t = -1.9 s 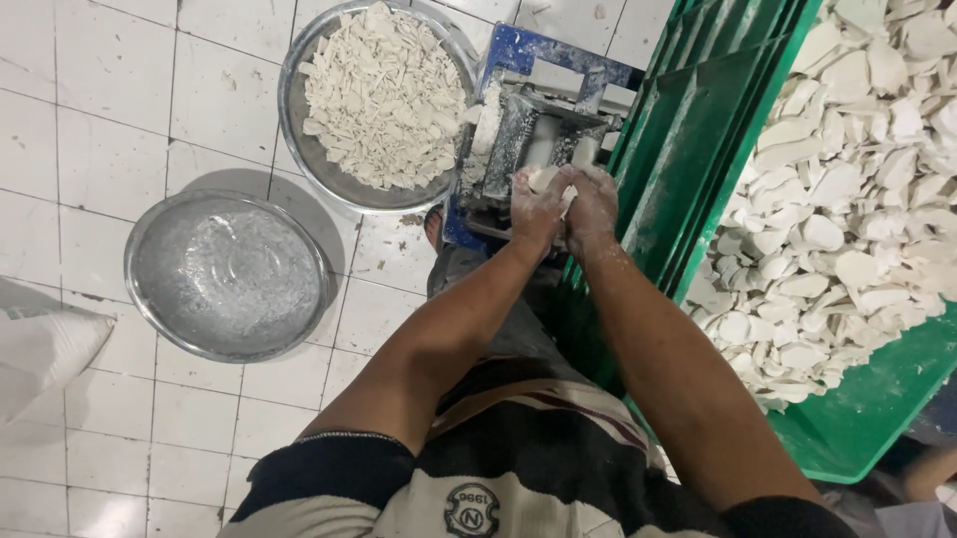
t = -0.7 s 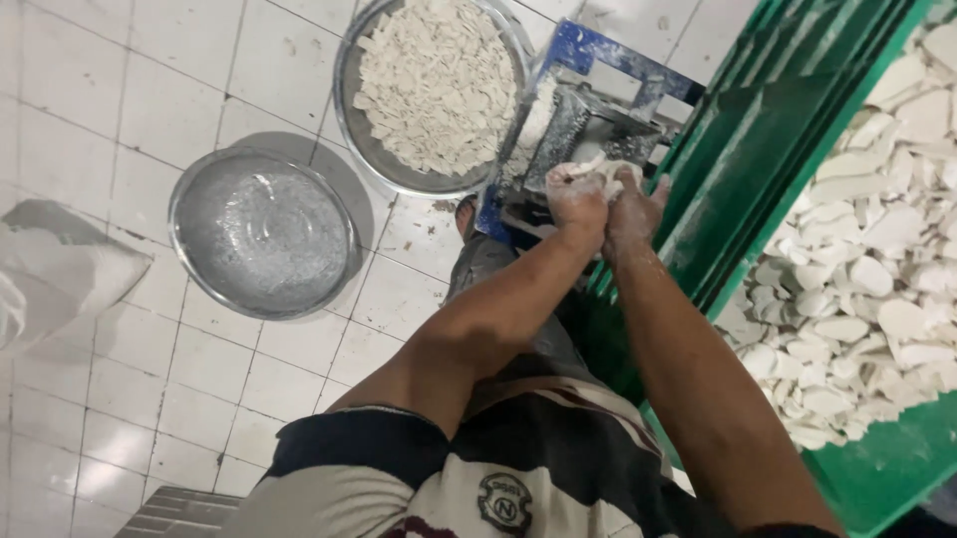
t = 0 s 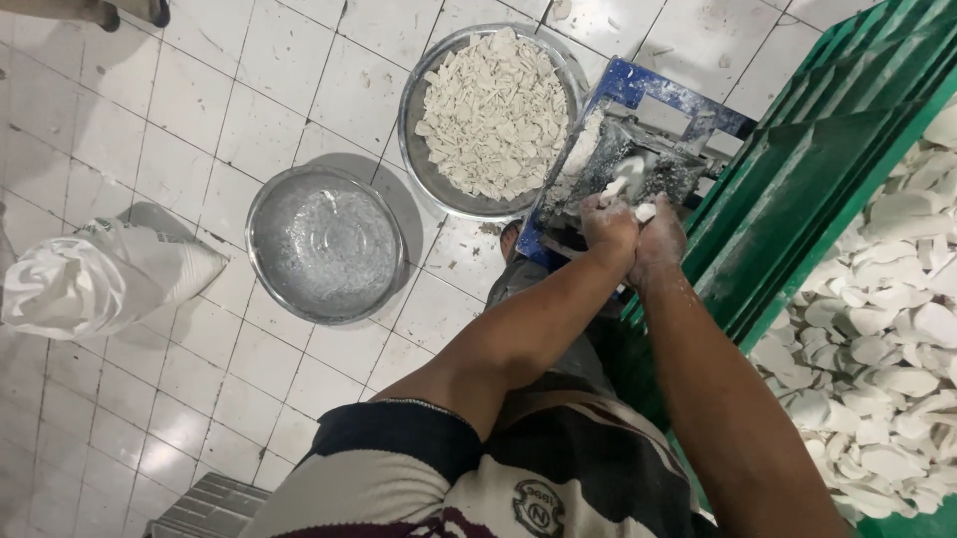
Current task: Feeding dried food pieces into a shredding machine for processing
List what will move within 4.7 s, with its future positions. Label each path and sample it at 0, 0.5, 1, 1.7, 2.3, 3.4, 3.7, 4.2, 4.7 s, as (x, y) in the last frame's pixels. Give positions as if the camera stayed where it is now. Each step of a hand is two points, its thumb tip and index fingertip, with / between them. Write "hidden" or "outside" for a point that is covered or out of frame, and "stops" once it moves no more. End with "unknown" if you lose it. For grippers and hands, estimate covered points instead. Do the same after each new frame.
handful of dried white slices: hidden hidden hidden hidden hidden (849, 290) (849, 277) (838, 324) (860, 352)
left hand: (627, 194)/(606, 195) (631, 190)/(609, 186) (622, 178)/(623, 182) (596, 206)/(597, 206) (486, 293)/(468, 291) (485, 299)/(467, 286) (440, 320)/(444, 305) (436, 344)/(438, 339) (697, 270)/(720, 238)
right hand: (660, 186)/(651, 202) (654, 175)/(648, 198) (646, 214)/(648, 206) (915, 250)/(939, 242) (807, 292)/(844, 236) (797, 300)/(850, 274) (799, 285)/(848, 263) (819, 316)/(855, 297) (875, 338)/(902, 305)

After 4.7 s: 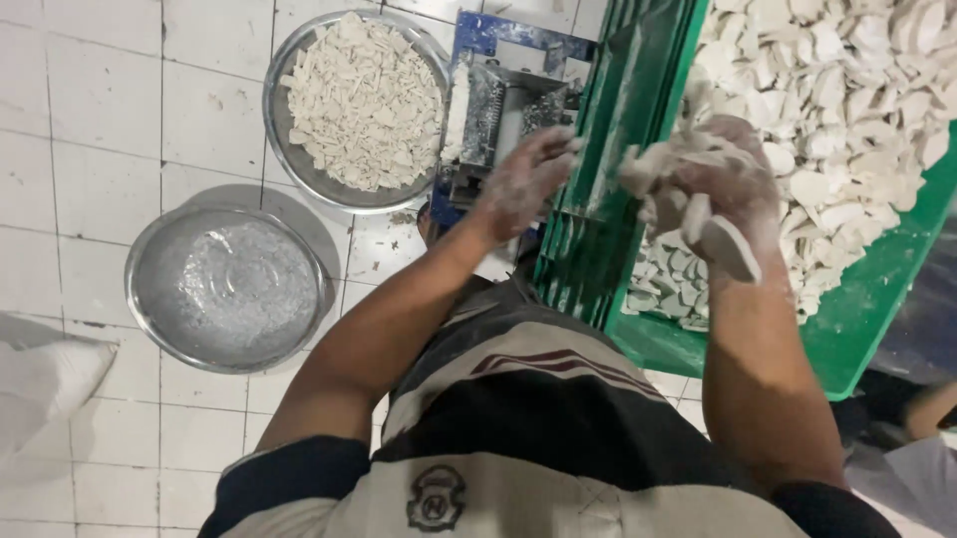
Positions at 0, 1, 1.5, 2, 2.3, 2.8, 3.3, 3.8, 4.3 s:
handful of dried white slices: (691, 187) (510, 144) (496, 143) (497, 156) (496, 157) (494, 156) (483, 137) (482, 128) hidden
left hand: (548, 161)/(560, 130) (505, 118)/(499, 130) (492, 126)/(470, 141) (486, 136)/(472, 141) (481, 135)/(475, 146) (491, 133)/(478, 140) (499, 125)/(479, 126) (499, 117)/(471, 121) (494, 160)/(500, 144)
right hand: (696, 170)/(706, 137) (517, 117)/(522, 127) (512, 124)/(516, 129) (516, 121)/(529, 130) (512, 131)/(529, 131) (508, 137)/(515, 138) (511, 132)/(510, 137) (508, 139)/(517, 135) (733, 173)/(769, 158)

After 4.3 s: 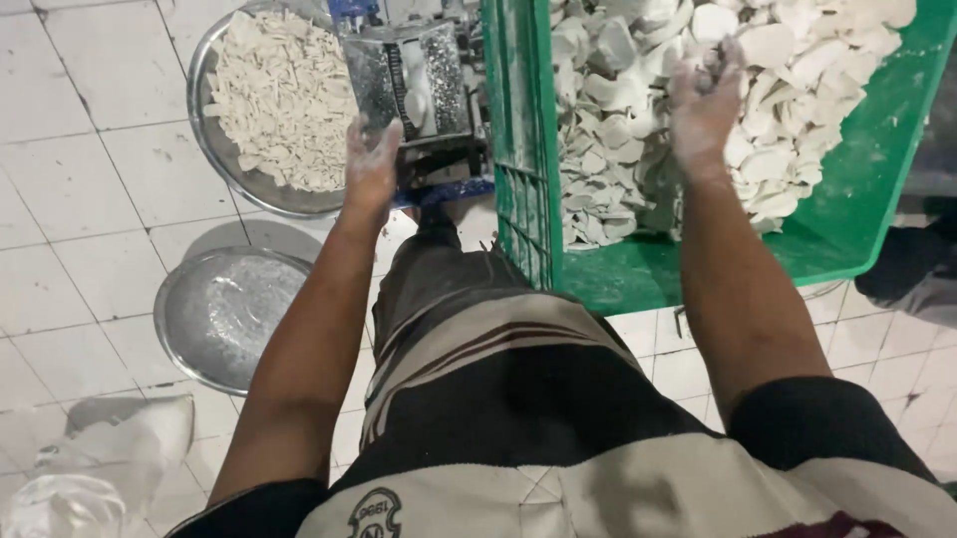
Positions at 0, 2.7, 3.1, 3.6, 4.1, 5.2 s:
handful of dried white slices: hidden (556, 193) (560, 198) (581, 225) (641, 166) (394, 72)
left hand: (397, 144)/(399, 124) (550, 166)/(517, 165) (569, 185)/(524, 197) (581, 202)/(554, 201) (651, 166)/(628, 139) (370, 46)/(365, 56)
right hand: (659, 74)/(700, 40) (611, 180)/(581, 179) (580, 180)/(584, 201) (577, 194)/(555, 208) (658, 151)/(641, 156) (393, 47)/(402, 63)

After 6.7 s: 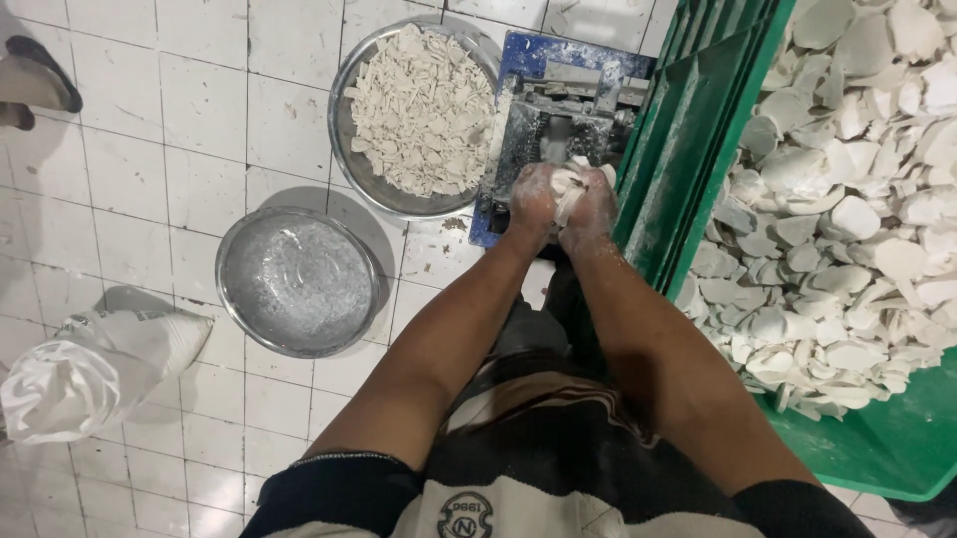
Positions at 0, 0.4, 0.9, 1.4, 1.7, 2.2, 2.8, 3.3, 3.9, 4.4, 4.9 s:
handful of dried white slices: (570, 184) (564, 183) (567, 187) (555, 190) (560, 183) (555, 179) (549, 189) (544, 187) (555, 178) (534, 170) (526, 167)
left hand: (564, 179)/(557, 168) (547, 174)/(553, 168) (559, 182)/(556, 169) (538, 168)/(541, 168) (556, 167)/(556, 162) (531, 160)/(539, 163) (544, 188)/(541, 172) (528, 163)/(536, 161) (572, 174)/(563, 160) (545, 142)/(525, 145) (531, 134)/(503, 140)
right hand: (584, 162)/(589, 166) (576, 165)/(580, 159) (576, 162)/(581, 161) (573, 167)/(575, 167) (592, 149)/(581, 158) (591, 149)/(568, 151) (560, 168)/(559, 167) (548, 168)/(574, 163) (558, 162)/(554, 160) (558, 157)/(556, 166) (557, 159)/(569, 163)

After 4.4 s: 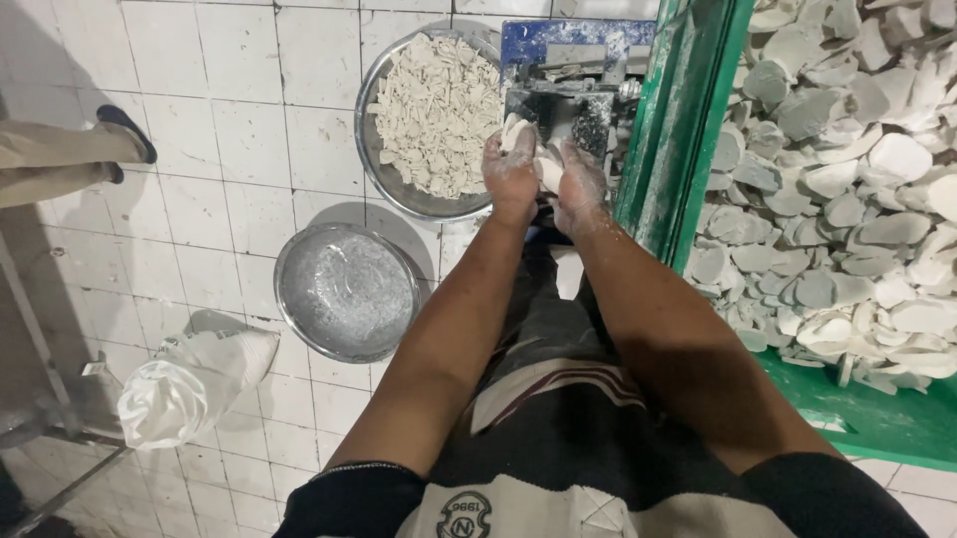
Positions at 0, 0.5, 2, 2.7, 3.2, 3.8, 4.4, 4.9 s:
left hand: (538, 123)/(522, 130) (526, 118)/(503, 129) (540, 147)/(516, 135) (552, 147)/(534, 150) (541, 155)/(535, 154) (548, 148)/(551, 136) (552, 152)/(546, 148) (529, 141)/(520, 139)
right hand: (557, 137)/(558, 147) (559, 140)/(575, 143) (547, 156)/(560, 144) (543, 134)/(543, 143) (547, 140)/(544, 144) (553, 143)/(555, 145) (561, 131)/(555, 146) (543, 141)/(543, 148)

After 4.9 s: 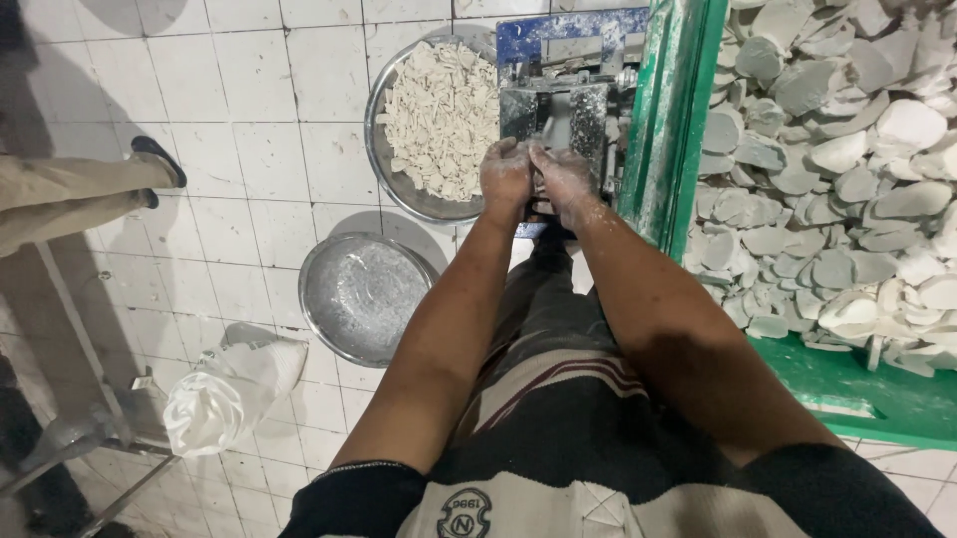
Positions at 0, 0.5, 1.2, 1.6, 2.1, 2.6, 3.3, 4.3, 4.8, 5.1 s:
handful of dried white slices: (534, 161) (538, 137) hidden hidden hidden hidden hidden hidden hidden hidden
handful of dried white slices: hidden hidden hidden hidden hidden hidden (656, 274) (753, 278) (765, 232) (587, 131)
left hand: (528, 147)/(520, 145) (531, 147)/(528, 129) (499, 182)/(493, 167) (473, 269)/(465, 259) (417, 331)/(411, 326) (487, 424)/(477, 418) (505, 418)/(494, 406) (511, 378)/(501, 369) (802, 273)/(760, 147) (538, 106)/(530, 90)
right hand: (541, 145)/(544, 152) (549, 157)/(546, 144) (759, 253)/(779, 265) (675, 300)/(674, 247) (653, 275)/(650, 263) (630, 280)/(644, 271) (661, 254)/(645, 255) (761, 278)/(754, 268) (789, 226)/(753, 223) (599, 118)/(611, 136)

